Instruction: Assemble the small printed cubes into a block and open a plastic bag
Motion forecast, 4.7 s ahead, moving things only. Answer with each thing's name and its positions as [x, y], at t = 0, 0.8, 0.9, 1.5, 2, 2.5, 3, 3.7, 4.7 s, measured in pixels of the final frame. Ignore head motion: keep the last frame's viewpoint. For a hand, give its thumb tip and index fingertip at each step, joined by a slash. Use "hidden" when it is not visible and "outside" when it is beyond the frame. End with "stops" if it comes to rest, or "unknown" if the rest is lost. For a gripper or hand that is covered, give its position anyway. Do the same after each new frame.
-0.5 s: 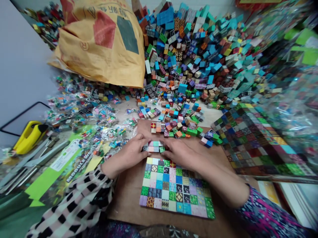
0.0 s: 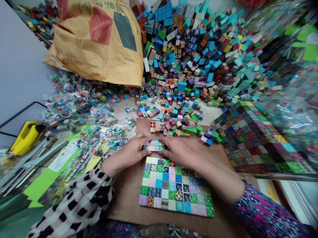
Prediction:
left hand: [148, 150]/[156, 144] [140, 149]/[137, 140] [139, 150]/[137, 140] [139, 149]/[139, 141] [139, 149]/[140, 142] [140, 150]/[141, 143] [140, 150]/[142, 143] [139, 151]/[142, 143] [139, 154]/[148, 145]
right hand: [161, 151]/[153, 140] [226, 184]/[222, 180] [231, 204]/[224, 198] [224, 215]/[214, 211] [219, 202]/[211, 198] [217, 192]/[208, 185] [216, 185]/[205, 176] [211, 176]/[201, 170] [154, 153]/[151, 140]

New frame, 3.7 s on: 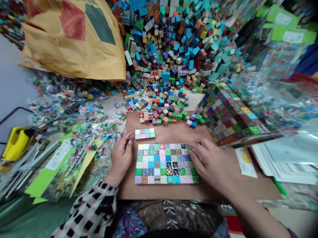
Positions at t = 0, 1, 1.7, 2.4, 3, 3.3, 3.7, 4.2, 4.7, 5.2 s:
white and pastel cube cluster: [143, 134] [141, 134] [145, 134] [136, 135] stops
green cube pair: [152, 133] hidden hidden [143, 133] [147, 132] stops
left hand: [130, 141]/[133, 134] [131, 144]/[139, 135] [132, 143]/[139, 135] [129, 142]/[131, 132] [140, 124]/[143, 114] [140, 123]/[143, 119] [140, 123]/[144, 119] [138, 122]/[141, 118] [140, 121]/[141, 115] [139, 124]/[143, 116]
right hand: [192, 150]/[185, 148] [145, 141]/[141, 130] [147, 137]/[150, 133] [143, 136]/[141, 133] [146, 119]/[148, 116] [148, 118]/[147, 116] [147, 118]/[147, 116] [148, 118]/[147, 116] [152, 116]/[148, 112] [149, 116]/[146, 112]

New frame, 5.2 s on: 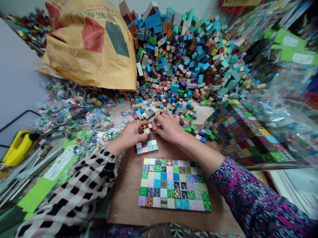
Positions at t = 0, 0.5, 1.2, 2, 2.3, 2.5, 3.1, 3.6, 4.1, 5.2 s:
white and pastel cube cluster: [145, 147] [145, 147] [148, 147] [150, 146] [151, 147] [151, 147] [151, 146] [146, 145] [142, 144] [138, 144]
green cube pair: [155, 145] [155, 145] [155, 145] [156, 145] [156, 146] [156, 147] [156, 146] [152, 144] [148, 143] [148, 143]
red patterned and cream cube pair: [146, 128] [153, 133] hidden hidden hidden [162, 148] hidden hidden [153, 143] [153, 142]
pink and brown cube pair: [155, 126] [159, 134] [171, 146] hidden hidden hidden hidden hidden [158, 142] [159, 142]
left hand: [147, 135]/[151, 127] [153, 139]/[161, 129] [162, 147]/[167, 142] [147, 149]/[152, 143] [146, 151]/[151, 143] [146, 150]/[152, 144] [147, 148]/[154, 143] [141, 149]/[146, 144] [139, 149]/[141, 140] [132, 169]/[135, 160]
right hand: [158, 127]/[155, 123] [159, 136]/[157, 131] [176, 150]/[174, 144] unknown

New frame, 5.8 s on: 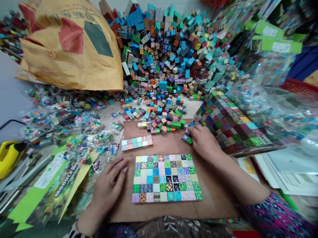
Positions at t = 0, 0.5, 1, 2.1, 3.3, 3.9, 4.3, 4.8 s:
blue, purple and green cube cluster: [187, 138] [187, 137] [185, 136] [174, 143] [157, 143] stops
left hand: [123, 170]/[126, 162] [124, 171]/[127, 161] [124, 171]/[128, 161] [132, 150]/[134, 143] [144, 147]/[147, 139] [141, 151]/[144, 144] [123, 168]/[128, 160] [122, 176]/[126, 168]
right hand: [191, 132]/[186, 131] [185, 140]/[186, 132] [182, 138]/[184, 134] [176, 147]/[167, 139] [161, 148]/[156, 145] [173, 121]/[174, 118] [177, 120]/[175, 118] [171, 115]/[177, 112]

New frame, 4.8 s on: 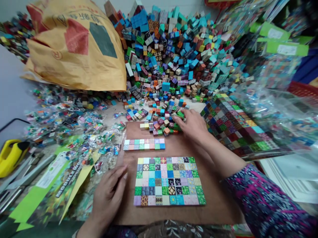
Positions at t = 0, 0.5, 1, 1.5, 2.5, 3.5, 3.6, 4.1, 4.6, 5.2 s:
beige patterned cube cluster: [180, 116] [175, 115] [177, 118] [182, 143] [188, 142] [193, 138] [194, 140] [193, 144] stops
left hand: [125, 177]/[128, 169] [126, 177]/[130, 169] [126, 177]/[131, 169] [126, 176]/[130, 168] [174, 143]/[176, 140] [186, 137]/[186, 137] [185, 138]/[187, 135] [184, 144]/[183, 141] stops
right hand: [175, 117]/[180, 113] [174, 117]/[178, 115] [177, 120]/[177, 115] [186, 149]/[180, 138] [187, 147]/[184, 136] [197, 141]/[193, 136] [200, 139]/[195, 135] [202, 143]/[197, 143] [200, 143]/[192, 138] [193, 149]/[187, 136]

